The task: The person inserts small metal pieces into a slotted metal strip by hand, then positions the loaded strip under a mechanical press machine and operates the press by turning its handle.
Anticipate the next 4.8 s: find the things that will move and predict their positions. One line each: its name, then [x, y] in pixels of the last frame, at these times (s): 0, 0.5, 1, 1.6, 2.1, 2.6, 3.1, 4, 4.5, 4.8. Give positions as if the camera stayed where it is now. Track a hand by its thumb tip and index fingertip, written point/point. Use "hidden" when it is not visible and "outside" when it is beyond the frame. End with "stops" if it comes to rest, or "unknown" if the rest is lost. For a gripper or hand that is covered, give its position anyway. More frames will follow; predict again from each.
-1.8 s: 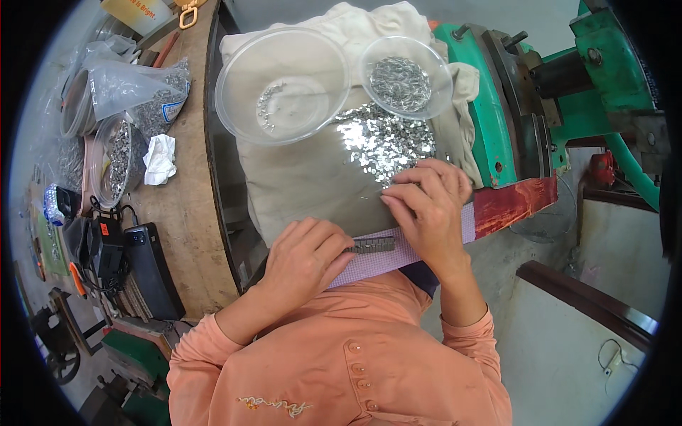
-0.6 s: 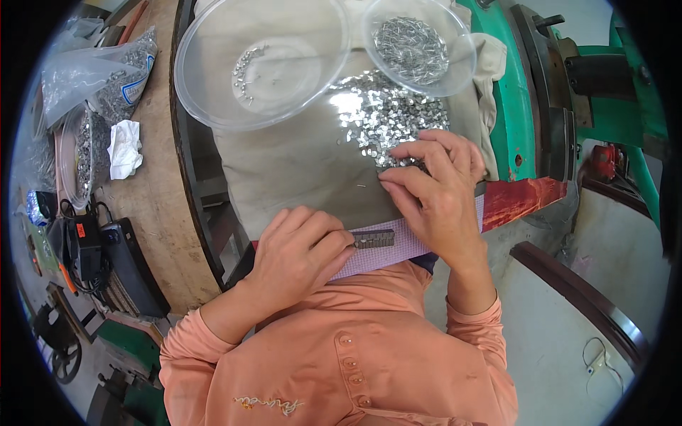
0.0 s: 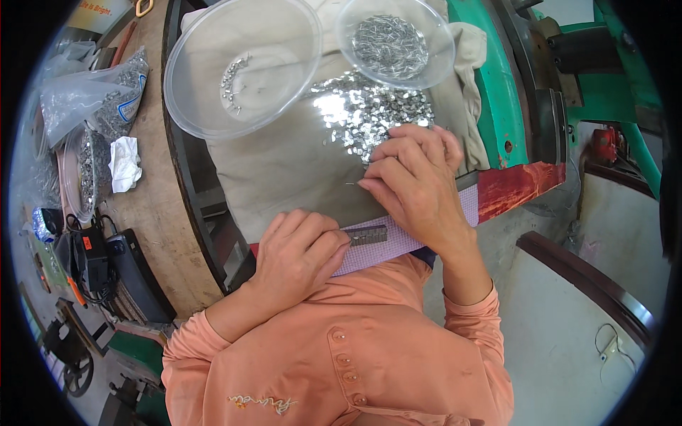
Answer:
left hand: [341, 249]/[339, 241] [343, 250]/[343, 239] [344, 245]/[342, 238] [346, 253]/[341, 237] [344, 251]/[338, 239] [340, 248]/[336, 240] [344, 251]/[340, 236] [341, 254]/[337, 237] [324, 252]/[320, 240] [348, 245]/[348, 234]
right hand: [369, 185]/[378, 180] [381, 226]/[385, 218] [369, 167]/[373, 163] [386, 244]/[391, 239] [379, 240]/[382, 240] [381, 200]/[382, 197] [375, 237]/[380, 234] [390, 189]/[393, 185] [400, 199]/[402, 193] [391, 198]/[397, 194]

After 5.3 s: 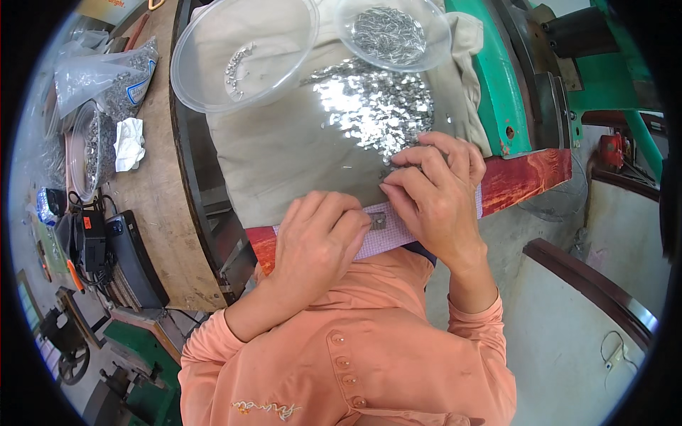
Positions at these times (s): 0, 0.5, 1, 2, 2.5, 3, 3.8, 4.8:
slotted metal strip: [375, 222] [363, 224] [372, 223] [365, 223] [361, 223] [357, 223] [352, 222] [342, 223]
right hand: [393, 188]/[398, 185] [381, 231]/[387, 227] [388, 227]/[388, 223] [382, 226]/[382, 222] [385, 196]/[387, 190] [381, 196]/[387, 191] [381, 227]/[381, 221] [392, 222]/[387, 219]

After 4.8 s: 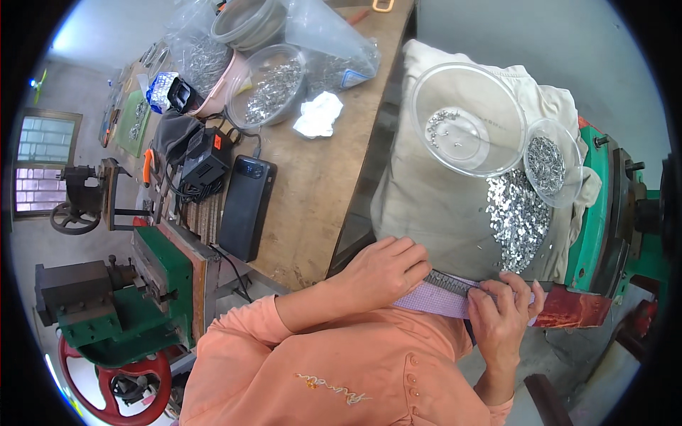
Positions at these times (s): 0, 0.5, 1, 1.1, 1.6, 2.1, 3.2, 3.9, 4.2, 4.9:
slotted metal strip: [444, 282] [442, 285] [445, 269] [446, 268] [452, 265] [459, 266] stops
bunch of small metal pins: hidden hidden hidden hidden hidden hidden [565, 183] [567, 182] [571, 196] [529, 221]
left hand: [415, 280]/[417, 272] [408, 286]/[419, 273] [406, 267]/[418, 251] [407, 268]/[419, 251] [412, 261]/[427, 241] [449, 212]/[472, 194] [568, 171]/[570, 166] [565, 164]/[562, 157] [576, 172]/[575, 168] [476, 243]/[499, 227]
right hand: [476, 299]/[477, 295] [464, 304]/[473, 294] [500, 264]/[508, 254] [534, 228]/[541, 223] [535, 180]/[532, 175] [523, 173]/[523, 170] [573, 166]/[568, 162] [574, 167]/[565, 155] [587, 169]/[578, 167] [530, 220]/[531, 213]

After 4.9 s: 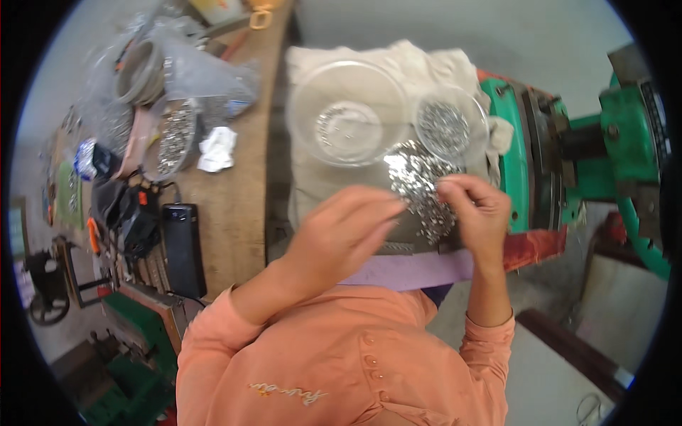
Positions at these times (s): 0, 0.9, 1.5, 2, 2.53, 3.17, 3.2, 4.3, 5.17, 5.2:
slotted metal strip: [392, 248] [378, 247] [367, 247] [356, 245] [373, 248] [354, 245] [354, 245] [355, 244] [346, 245] [347, 244]
left hand: [384, 224]/[399, 204] [359, 250]/[359, 242] [347, 257]/[339, 235] [346, 257]/[340, 238] [360, 250]/[357, 244] [346, 255]/[339, 237] [346, 255]/[339, 237] [352, 254]/[340, 237] stops
right hand: [441, 185]/[440, 178] [386, 224]/[391, 222] [382, 231]/[386, 228] [360, 236]/[363, 234] [372, 228]/[377, 224] [357, 239]/[362, 234] stops

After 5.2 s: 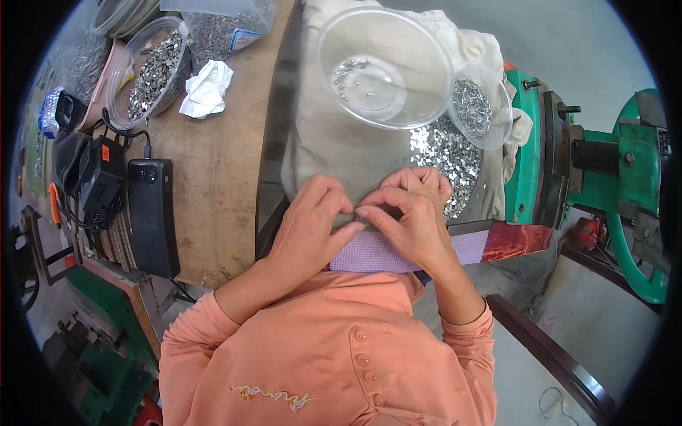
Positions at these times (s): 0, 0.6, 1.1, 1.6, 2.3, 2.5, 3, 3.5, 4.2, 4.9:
slotted metal strip: [353, 217] [365, 218] [367, 219] [369, 219] [371, 220] [372, 221] [374, 220] stops
right hand: [363, 215]/[369, 206] [376, 219]/[382, 210] [377, 220]/[384, 211] [380, 220]/[387, 212] [382, 223]/[390, 214] [391, 224]/[397, 215] [395, 223]/[401, 214] [399, 224]/[406, 216] [407, 225]/[413, 217] [418, 227]/[423, 220]

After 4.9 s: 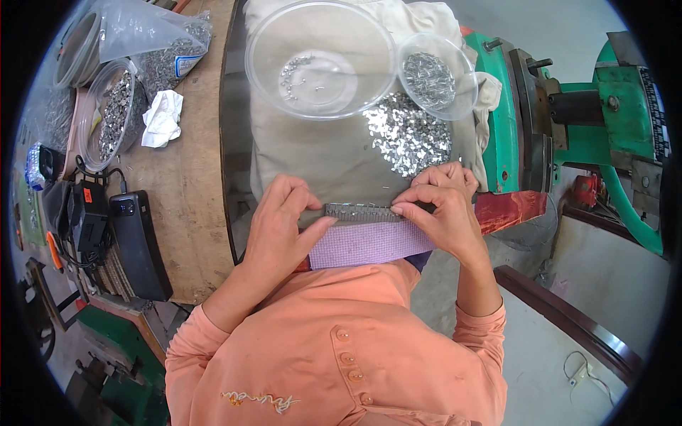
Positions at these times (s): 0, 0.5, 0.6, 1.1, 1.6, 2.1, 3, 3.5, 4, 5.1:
slotted metal strip: [355, 213] [351, 211] [349, 212] [344, 213] [341, 212] [329, 213] [359, 214] [358, 214] [352, 213] [350, 219]
left hand: [323, 223]/[310, 208] [323, 223]/[311, 207] [325, 223]/[312, 208] [326, 223]/[314, 207] [328, 225]/[314, 208] [330, 226]/[317, 207] [329, 224]/[326, 216] [329, 222]/[332, 215] [328, 224]/[323, 207] [317, 231]/[312, 215]
right hand: [396, 213]/[402, 205] [382, 219]/[384, 211] [373, 226]/[377, 215] [361, 224]/[362, 218] [363, 224]/[361, 214] [340, 213]/[344, 202] [445, 116]/[448, 106] [444, 211]/[449, 206] [455, 212]/[466, 202] [450, 211]/[463, 197]

